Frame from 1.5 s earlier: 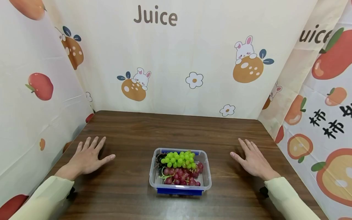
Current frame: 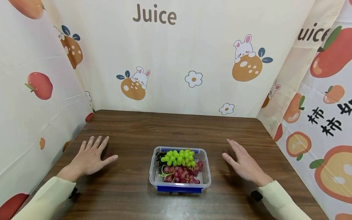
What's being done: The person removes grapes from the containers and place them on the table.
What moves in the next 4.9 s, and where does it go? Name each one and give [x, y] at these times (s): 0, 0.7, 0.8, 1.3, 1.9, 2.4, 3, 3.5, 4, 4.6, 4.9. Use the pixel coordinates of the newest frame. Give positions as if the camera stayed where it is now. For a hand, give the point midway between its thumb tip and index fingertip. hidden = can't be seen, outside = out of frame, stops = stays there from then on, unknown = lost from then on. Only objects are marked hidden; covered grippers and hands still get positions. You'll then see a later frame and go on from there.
right hand: [227, 148] [221, 151] [220, 152] [216, 155] [212, 157] [207, 159] stops

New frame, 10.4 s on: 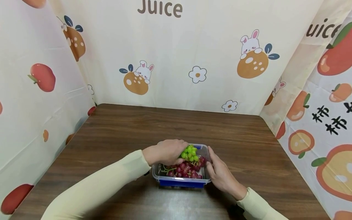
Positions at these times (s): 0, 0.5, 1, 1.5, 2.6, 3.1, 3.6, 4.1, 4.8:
green grape bunch: [185, 153] [184, 148] [177, 133] [164, 122] [146, 127] [144, 131] stops
left hand: [187, 156] [186, 150] [178, 136] [164, 124] [145, 127] [143, 132] [144, 129] [147, 127] [153, 127]

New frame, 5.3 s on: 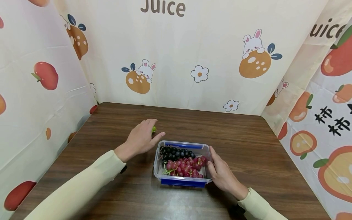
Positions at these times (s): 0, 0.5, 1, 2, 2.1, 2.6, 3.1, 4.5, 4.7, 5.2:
red grape bunch: [183, 170] [183, 170] [183, 170] [183, 170] [183, 170] [183, 170] [186, 169] [182, 156] [180, 150] [171, 137]
left hand: [160, 128] [165, 132] [172, 139] [186, 162] [186, 164] [186, 170] [187, 173] [177, 156] [175, 151] [165, 138]

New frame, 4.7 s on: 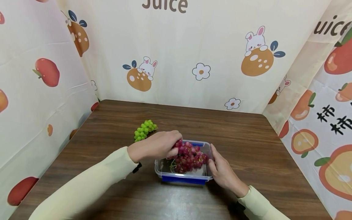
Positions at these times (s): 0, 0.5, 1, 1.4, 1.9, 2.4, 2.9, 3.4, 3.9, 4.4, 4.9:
red grape bunch: [181, 148] [172, 135] [163, 127] [154, 121] [145, 117] [136, 114] [131, 115] [127, 119] [129, 124] [129, 125] [122, 129]
left hand: [177, 149] [166, 136] [157, 127] [150, 123] [140, 119] [131, 118] [125, 118] [121, 122] [121, 126] [123, 131] [124, 126]

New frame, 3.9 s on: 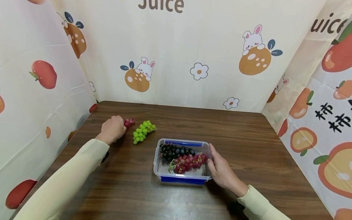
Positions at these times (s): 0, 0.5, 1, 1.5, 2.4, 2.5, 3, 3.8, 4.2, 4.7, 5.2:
red grape bunch: [125, 125] [125, 126] [118, 131] stops
left hand: [119, 127] [121, 132] [122, 127] [128, 125] [144, 125] [145, 125] [153, 129] [166, 137] [173, 143] [181, 151] [186, 158]

